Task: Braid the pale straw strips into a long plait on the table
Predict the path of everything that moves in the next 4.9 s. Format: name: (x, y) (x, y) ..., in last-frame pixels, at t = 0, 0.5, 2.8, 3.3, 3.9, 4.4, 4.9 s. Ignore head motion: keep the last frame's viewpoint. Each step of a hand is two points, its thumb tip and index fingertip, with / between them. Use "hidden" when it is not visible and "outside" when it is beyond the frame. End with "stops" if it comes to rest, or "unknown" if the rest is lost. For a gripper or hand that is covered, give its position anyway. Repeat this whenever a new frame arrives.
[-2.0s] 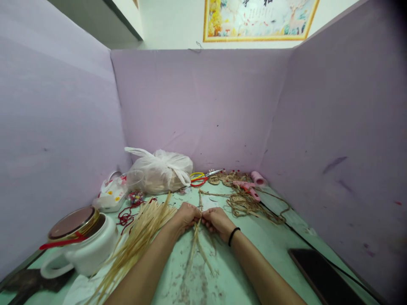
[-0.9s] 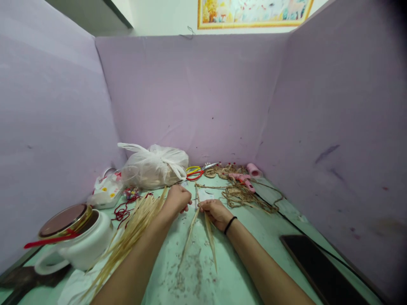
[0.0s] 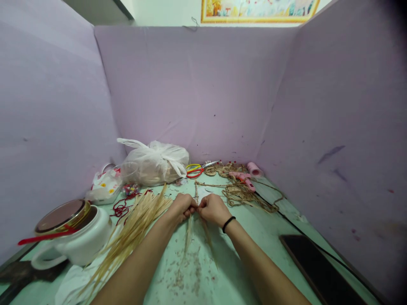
left hand: (196, 208)/(193, 209) (197, 205)/(190, 207) (195, 210)/(190, 209) (194, 212)/(192, 212) (157, 182)/(158, 182) (163, 207)/(165, 205) (164, 191)/(163, 191)
right hand: (200, 211)/(199, 215) (200, 203)/(200, 205) (198, 214)/(199, 217) (197, 210)/(199, 213) stops

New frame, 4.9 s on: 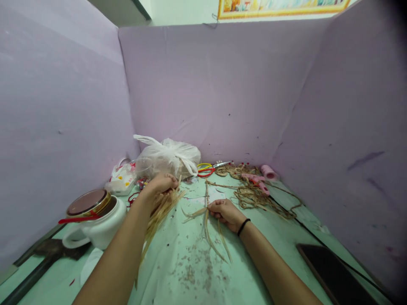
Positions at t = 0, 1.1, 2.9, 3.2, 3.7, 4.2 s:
pale straw strip: (163, 203) (191, 219) (223, 242) (223, 241) (223, 242) hidden
left hand: (177, 187)/(176, 187) (204, 209)/(201, 211) (219, 205)/(207, 209) (216, 206)/(208, 211) (211, 207)/(207, 210) (210, 210)/(205, 208)

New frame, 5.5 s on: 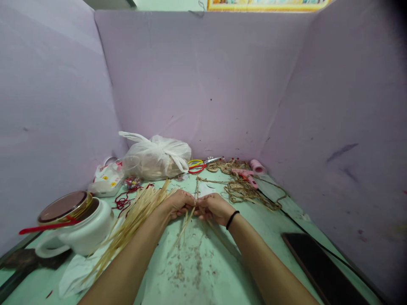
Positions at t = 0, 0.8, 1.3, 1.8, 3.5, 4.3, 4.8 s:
left hand: (197, 205)/(192, 205) (200, 211)/(198, 212) (196, 208)/(196, 210) (197, 209)/(192, 209) unknown
right hand: (197, 205)/(196, 205) (199, 208)/(202, 208) (198, 209)/(199, 209) (203, 211)/(202, 215) (201, 211)/(201, 211) (204, 212)/(203, 215) (199, 212)/(200, 217)

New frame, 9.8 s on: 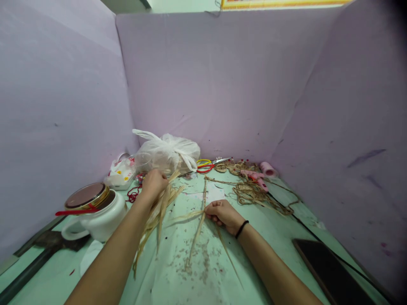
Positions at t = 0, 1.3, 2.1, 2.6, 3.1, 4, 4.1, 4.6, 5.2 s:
pale straw strip: (164, 202) (161, 209) (162, 204) (179, 221) (179, 222) (191, 231) (201, 238) (215, 240) (225, 240)
left hand: (166, 182)/(167, 183) (182, 188)/(177, 190) (183, 184)/(179, 185) (194, 211)/(194, 213) (195, 211)/(196, 214) (204, 212)/(200, 212) (206, 212)/(202, 214) (209, 213)/(207, 214) (206, 215)/(205, 215)

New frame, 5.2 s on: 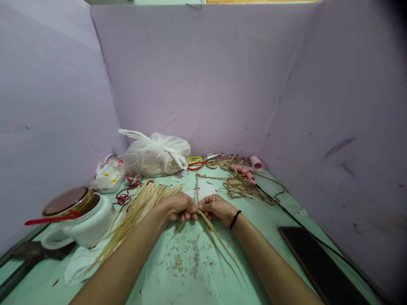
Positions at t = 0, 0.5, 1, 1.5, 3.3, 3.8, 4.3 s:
right hand: (197, 208)/(199, 210) (200, 210)/(201, 210) (203, 212)/(202, 215) (196, 213)/(199, 217) (198, 212)/(199, 211) (199, 216)/(198, 216) (199, 218)/(198, 223)

